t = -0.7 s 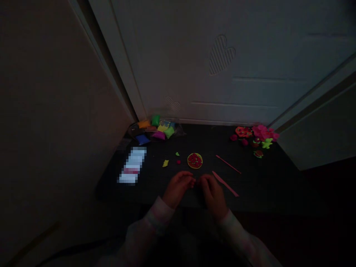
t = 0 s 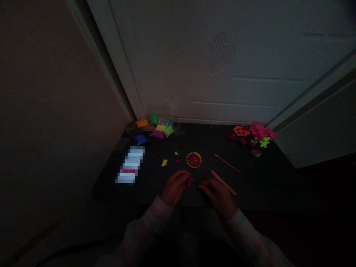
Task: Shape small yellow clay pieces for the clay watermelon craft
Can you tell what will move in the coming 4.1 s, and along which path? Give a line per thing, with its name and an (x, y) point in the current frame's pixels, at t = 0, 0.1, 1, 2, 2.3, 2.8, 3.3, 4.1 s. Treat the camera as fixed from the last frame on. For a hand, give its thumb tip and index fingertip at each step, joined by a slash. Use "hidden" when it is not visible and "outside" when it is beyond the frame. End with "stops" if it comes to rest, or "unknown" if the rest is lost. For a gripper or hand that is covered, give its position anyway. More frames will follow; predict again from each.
left hand: (189, 175)/(189, 175) (189, 175)/(189, 175) (189, 175)/(188, 175) (188, 175)/(189, 175) (188, 175)/(188, 175) (189, 175)/(188, 174) (188, 175)/(189, 175) (177, 172)/(178, 178)
right hand: (200, 186)/(200, 187) (199, 186)/(202, 190) (202, 183)/(198, 183) (203, 183)/(197, 183) (200, 186)/(200, 188) (200, 186)/(199, 187) (196, 186)/(202, 191) (190, 169)/(193, 172)

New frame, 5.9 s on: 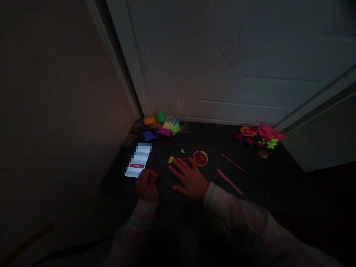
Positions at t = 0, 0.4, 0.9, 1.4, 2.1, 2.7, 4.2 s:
left hand: (147, 168)/(153, 177) (151, 169)/(155, 179) (153, 167)/(156, 169) (155, 173)/(157, 179) (155, 172)/(157, 178) stops
right hand: (174, 192)/(170, 171) (175, 187)/(173, 166) (180, 184)/(178, 164) (185, 186)/(183, 165) (204, 163)/(207, 168) (188, 175)/(191, 179) (184, 180)/(186, 181)

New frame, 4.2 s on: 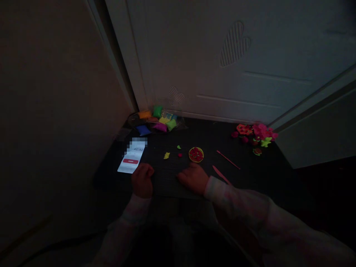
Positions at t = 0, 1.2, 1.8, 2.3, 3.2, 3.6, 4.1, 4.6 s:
right hand: (180, 176)/(181, 177) (176, 176)/(181, 177) (174, 176)/(180, 176) (174, 177)/(180, 178) (193, 182)/(191, 182) (188, 167)/(190, 168) (178, 168)/(180, 169) (177, 170)/(178, 172)

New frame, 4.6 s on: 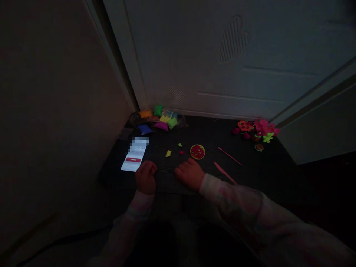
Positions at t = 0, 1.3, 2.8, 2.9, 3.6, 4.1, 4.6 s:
left hand: (153, 164)/(156, 170) (152, 162)/(155, 169) (152, 159)/(155, 159) (153, 161)/(155, 166) stops
right hand: (179, 167)/(180, 169) (193, 174)/(196, 171) (180, 160)/(182, 160) (180, 158)/(181, 158) (181, 160)/(181, 158) (180, 159)/(181, 157) (182, 159)/(183, 156)

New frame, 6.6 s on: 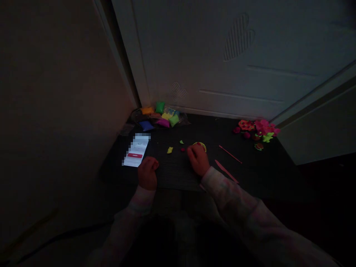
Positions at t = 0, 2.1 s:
left hand: (154, 158)/(157, 165) (197, 171)/(198, 169)

